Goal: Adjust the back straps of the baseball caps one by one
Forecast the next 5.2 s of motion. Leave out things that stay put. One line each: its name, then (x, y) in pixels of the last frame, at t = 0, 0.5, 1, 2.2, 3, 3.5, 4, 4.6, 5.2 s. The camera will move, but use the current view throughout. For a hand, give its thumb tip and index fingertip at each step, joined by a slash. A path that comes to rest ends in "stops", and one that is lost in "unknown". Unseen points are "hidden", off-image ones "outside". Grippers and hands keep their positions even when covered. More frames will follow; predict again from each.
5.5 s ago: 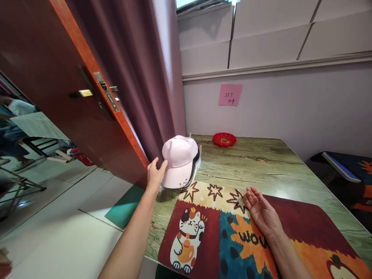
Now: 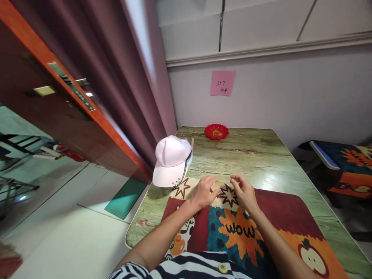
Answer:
pink baseball cap: (171, 159) (171, 159) (171, 159) (170, 156) (165, 144) (220, 166) (216, 182) (223, 189) (229, 195)
left hand: (220, 189)/(220, 184) (211, 207)/(215, 199) (164, 190)/(165, 192) (157, 175)/(157, 169) (159, 171)/(159, 162) (205, 187)/(204, 175) (193, 174)/(208, 172) (204, 167)/(219, 165) (193, 166)/(220, 164)
right hand: (232, 180)/(231, 181) (227, 194)/(228, 196) (228, 194)/(229, 196) (228, 194)/(228, 196) (228, 194)/(229, 196) (243, 166)/(238, 164) (232, 169)/(230, 165) (249, 172)/(232, 171) (254, 175)/(241, 171)

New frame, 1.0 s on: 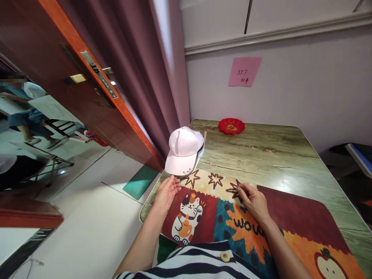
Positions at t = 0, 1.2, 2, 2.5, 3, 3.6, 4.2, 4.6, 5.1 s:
pink baseball cap: (184, 150) (183, 145) (179, 132) (233, 159) (227, 175) (234, 182) (240, 188) (238, 178) (246, 167)
left hand: (175, 176)/(176, 178) (170, 161)/(170, 156) (172, 157)/(172, 150) (216, 178)/(215, 166) (205, 163)/(220, 164) (217, 158)/(232, 157) (205, 155)/(233, 156) (213, 147)/(226, 151) (229, 150)/(227, 150)
right hand: (239, 188)/(239, 191) (239, 188)/(238, 190) (238, 188)/(239, 191) (258, 161)/(254, 159) (246, 163)/(244, 159) (266, 168)/(246, 165) (271, 171)/(256, 165) (279, 162)/(269, 158) (281, 162)/(282, 158)

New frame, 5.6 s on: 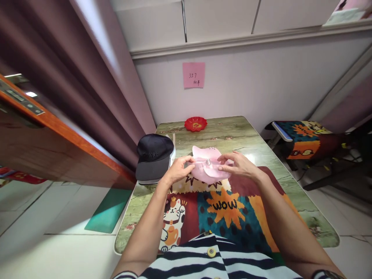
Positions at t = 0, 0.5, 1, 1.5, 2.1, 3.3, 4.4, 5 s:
left hand: (195, 166)/(197, 166) (209, 177)/(210, 167) (198, 175)/(203, 175) (192, 159)/(192, 158) (204, 154)/(199, 150) (205, 157)/(205, 153) (204, 158)/(200, 152) (205, 159)/(202, 153)
right hand: (219, 168)/(219, 163) (212, 172)/(211, 170) (213, 175)/(210, 171) (219, 154)/(218, 156) (210, 147)/(210, 154) (207, 150)/(207, 158) (205, 151)/(209, 160) (204, 154)/(209, 162)

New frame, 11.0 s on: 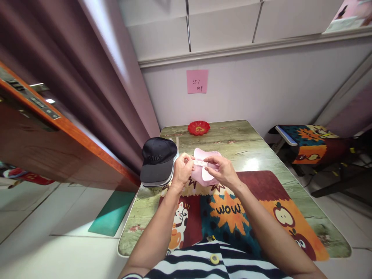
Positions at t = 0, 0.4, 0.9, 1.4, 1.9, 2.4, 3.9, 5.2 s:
left hand: (193, 163)/(191, 165) (208, 166)/(204, 166) (203, 163)/(199, 165) (198, 155)/(200, 164) (205, 170)/(204, 161) (208, 168)/(205, 162) (211, 166)/(208, 163) (210, 166)/(210, 167)
right hand: (207, 168)/(203, 162) (207, 168)/(204, 159) (219, 162)/(215, 163) (198, 166)/(197, 165) (207, 156)/(208, 157) (208, 158)/(212, 161) (210, 161)/(212, 166) (210, 161)/(214, 164)

